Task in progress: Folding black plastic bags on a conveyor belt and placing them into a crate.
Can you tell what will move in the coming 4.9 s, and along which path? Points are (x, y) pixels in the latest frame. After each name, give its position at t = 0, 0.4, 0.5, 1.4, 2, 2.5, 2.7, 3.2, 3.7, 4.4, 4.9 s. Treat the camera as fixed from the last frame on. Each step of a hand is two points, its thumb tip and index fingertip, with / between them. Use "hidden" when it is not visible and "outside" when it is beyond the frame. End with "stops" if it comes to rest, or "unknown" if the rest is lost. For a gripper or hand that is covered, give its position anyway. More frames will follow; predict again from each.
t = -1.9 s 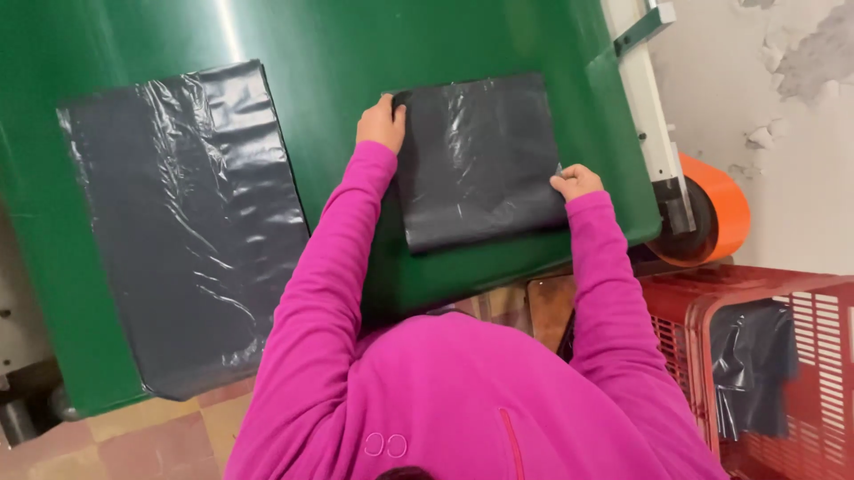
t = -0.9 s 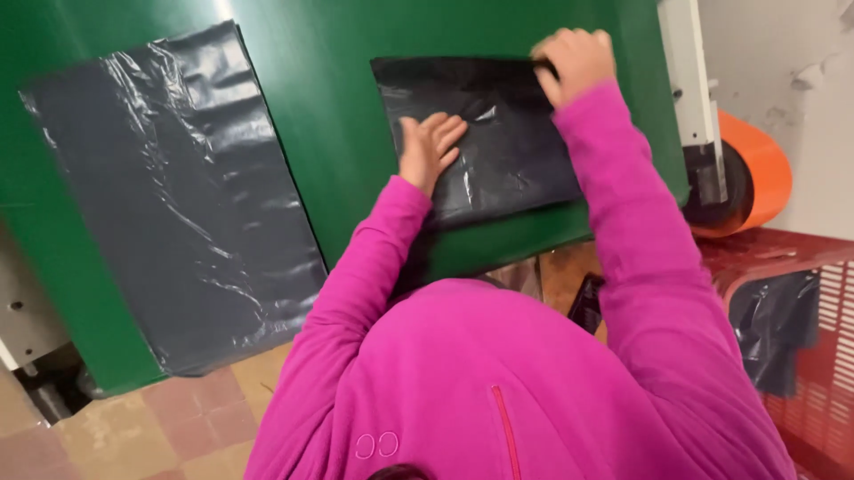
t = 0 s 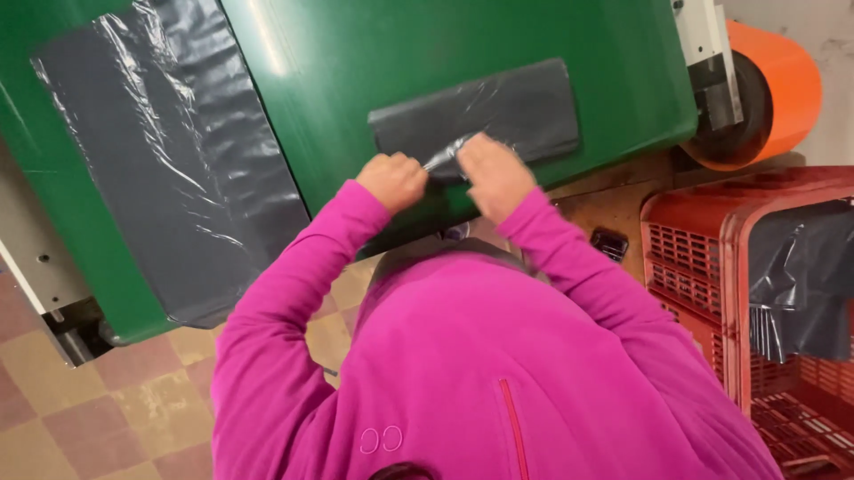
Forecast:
black plastic bag: (474, 127) (457, 150) (459, 154) (453, 134) (413, 152) stops
black plastic bag: (171, 153) (171, 153) (171, 153) (171, 153) (153, 201) outside outside (105, 128) (91, 127) (66, 176) (56, 195)
left hand: (416, 184)/(412, 181) (456, 123)/(450, 149) (456, 117)/(452, 149) (423, 103)/(394, 99) (144, 305)/(141, 302) (113, 342)/(102, 334) (1, 264)/(24, 243) (60, 130)/(28, 108) (114, 129)/(111, 117) (64, 215)/(10, 187) (133, 247)/(134, 244)
right hand: (471, 185)/(462, 154) (465, 208)/(450, 195) (462, 212)/(445, 194) (495, 164)/(487, 160) (328, 257)/(324, 247) (316, 281)/(320, 236) (282, 176)/(273, 155) (179, 58)/(190, 57) (162, 57)/(153, 30) (201, 185)/(185, 183) (147, 246)/(114, 238)

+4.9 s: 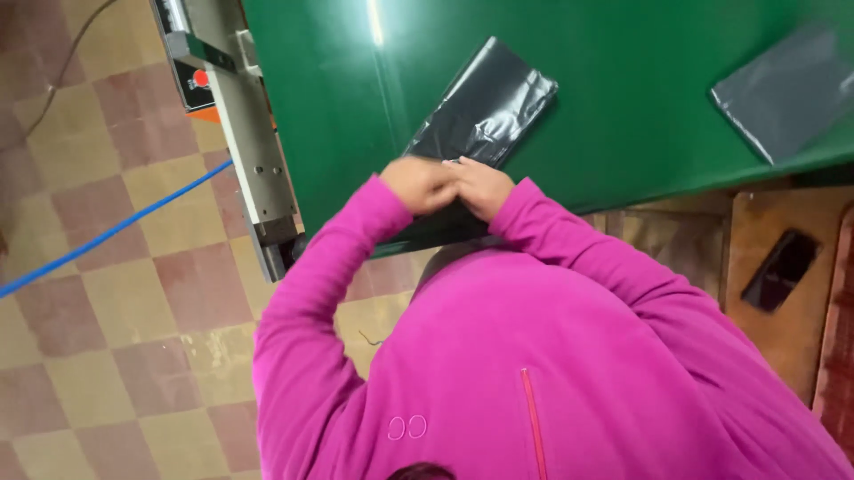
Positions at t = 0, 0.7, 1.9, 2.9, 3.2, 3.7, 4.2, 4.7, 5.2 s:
black plastic bag: (787, 93) (787, 93) outside outside hidden hidden hidden hidden hidden
black plastic bag: (478, 123) (550, 129) outside outside hidden hidden hidden hidden hidden
black plastic bag: hidden hidden hidden hidden hidden outside (780, 161) (728, 94) (778, 89)
left hand: (450, 187)/(447, 183) (519, 94)/(499, 79) outside outside (781, 303)/(747, 305) (728, 299)/(764, 264) (791, 293)/(807, 282) (641, 19)/(625, 12) (662, 33)/(640, 19)
right hand: (456, 188)/(439, 173) (539, 157)/(532, 145) outside outside outside (758, 283)/(764, 268) outside (802, 138)/(827, 114) outside

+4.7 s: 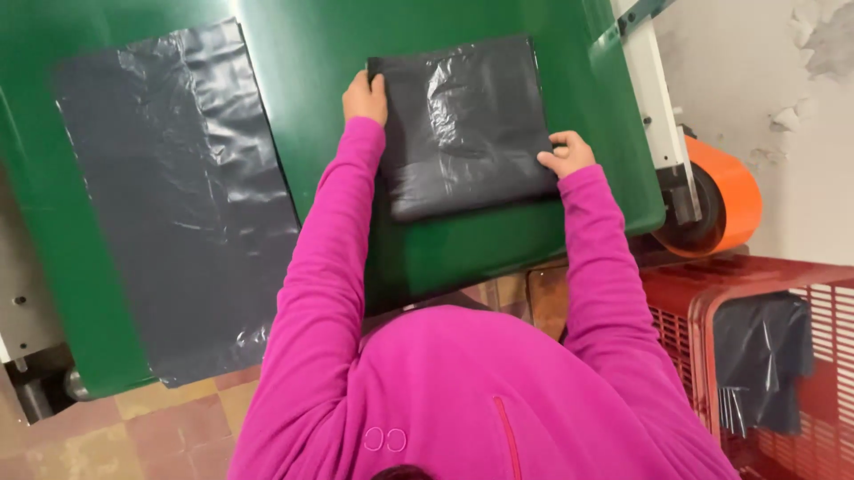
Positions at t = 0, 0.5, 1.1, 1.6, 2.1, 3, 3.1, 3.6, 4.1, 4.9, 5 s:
black plastic bag: (463, 128) (470, 125) (483, 157) (499, 172) (511, 197) (488, 191) (491, 189) (466, 300) stops
black plastic bag: (180, 200) (180, 200) (180, 200) (180, 200) (180, 200) (180, 200) (180, 200) (300, 222) (266, 310) (236, 230) (233, 235)
left hand: (382, 71)/(371, 66) (391, 82)/(371, 71) (380, 128)/(422, 123) (419, 191)/(385, 164) (479, 248)/(471, 237) (446, 175)/(435, 165) (423, 206)/(413, 196) (208, 355)/(223, 351) (168, 462)/(168, 455) (119, 231)/(88, 212) (117, 237)/(86, 218)
right hand: (540, 157)/(552, 136) (532, 68)/(549, 33) (534, 106)/(540, 104) (551, 202)/(548, 196) (487, 247)/(476, 233) (459, 186)/(454, 154) (468, 185)/(461, 152) (402, 330)/(393, 335) (380, 410)/(386, 388) (245, 179)/(251, 169) (229, 176)/(231, 148)

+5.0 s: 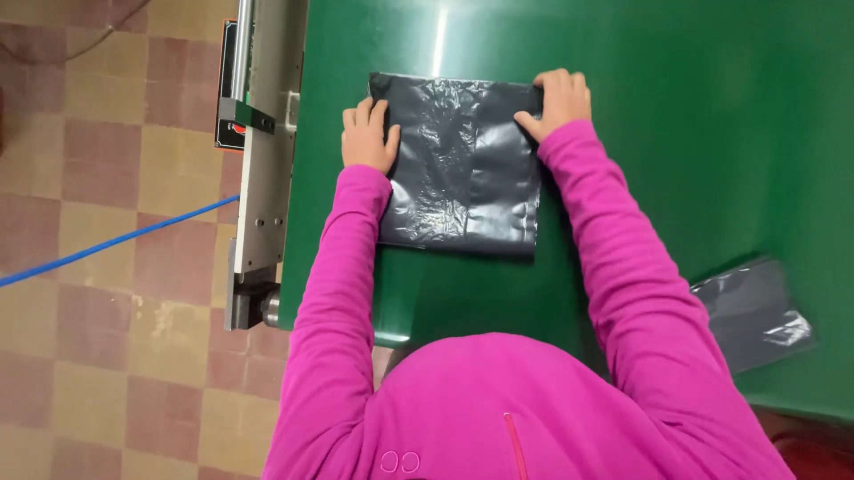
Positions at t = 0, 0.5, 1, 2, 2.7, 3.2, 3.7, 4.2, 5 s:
black plastic bag: (750, 315) (750, 315) (750, 315) (750, 315) (801, 344) (805, 353) outside outside hidden
black plastic bag: (458, 165) (460, 167) (468, 178) (512, 191) (767, 300) (752, 293) outside outside hidden
left hand: (397, 129)/(386, 102) (353, 101)/(411, 104) (401, 214)/(398, 191) (504, 182)/(479, 169) (787, 280)/(761, 259) (790, 294)/(795, 268) outside outside (713, 456)/(740, 425)
right hand: (520, 108)/(540, 81) (527, 171)/(523, 162) (523, 224)/(519, 216) (529, 224)/(520, 216) (828, 337)/outside (813, 338)/outside outside outside outside

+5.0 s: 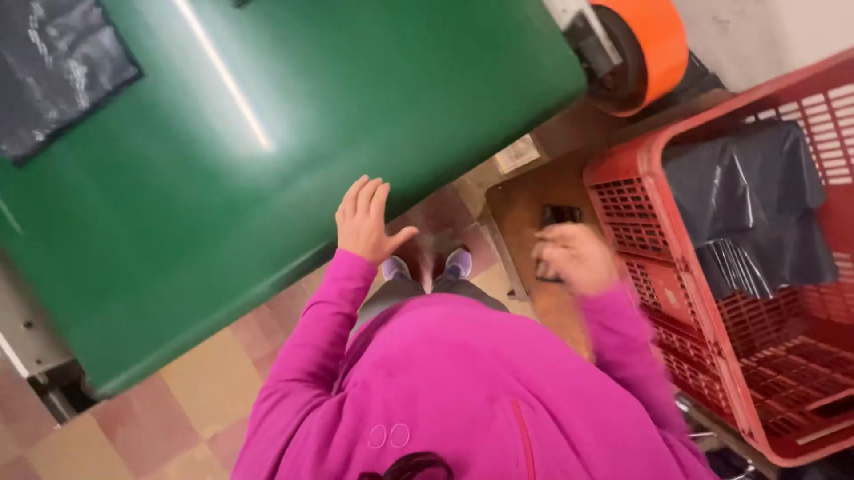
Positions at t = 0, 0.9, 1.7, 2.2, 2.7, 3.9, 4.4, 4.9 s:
black plastic bag: hidden (369, 101) (357, 71) (352, 75) (392, 110) (409, 120) (410, 142) (410, 142)
black plastic bag: (53, 67) (53, 67) (53, 67) (53, 67) (53, 67) (53, 67) (123, 291) (49, 337)
left hand: (411, 228)/(382, 187) (360, 215)/(363, 201) (235, 52)/(230, 59) (310, 59)/(293, 51) (264, 124)/(292, 111) (328, 145)/(315, 153) (190, 397)/(176, 410) (113, 433)/(115, 445)
right hand: (550, 251)/(542, 238) (537, 156)/(526, 157) outside outside (436, 105)/(425, 100) (454, 135)/(460, 115) (298, 319)/(253, 328) (257, 338)/(243, 322)

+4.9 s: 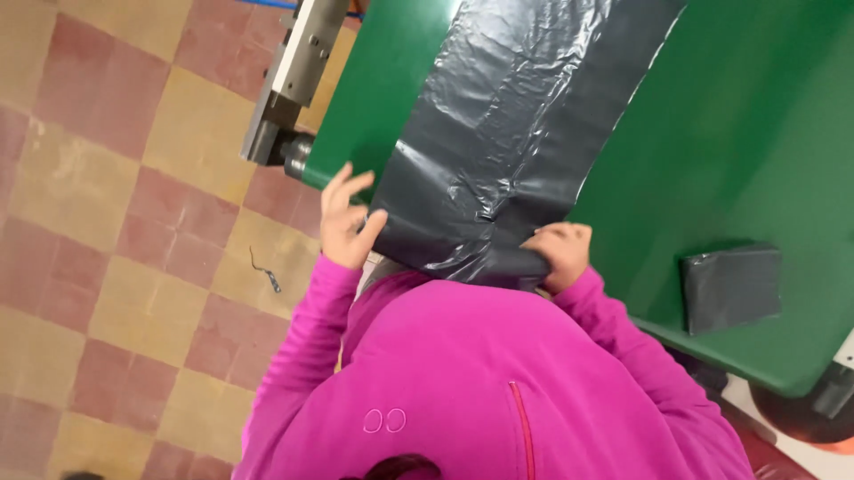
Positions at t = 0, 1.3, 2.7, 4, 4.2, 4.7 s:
black plastic bag: (731, 288) (731, 288) (731, 288) (771, 245) (799, 270) outside
black plastic bag: (514, 133) (519, 69) (527, 117) (745, 225) (741, 228) outside
left hand: (384, 217)/(370, 224) outside/(501, 9) (529, 78)/(507, 75) (816, 216)/(808, 185) (835, 248)/(850, 235) outside
right hand: (523, 266)/(524, 242) (614, 24)/(624, 3) (562, 132)/(551, 124) (822, 261)/outside outside outside

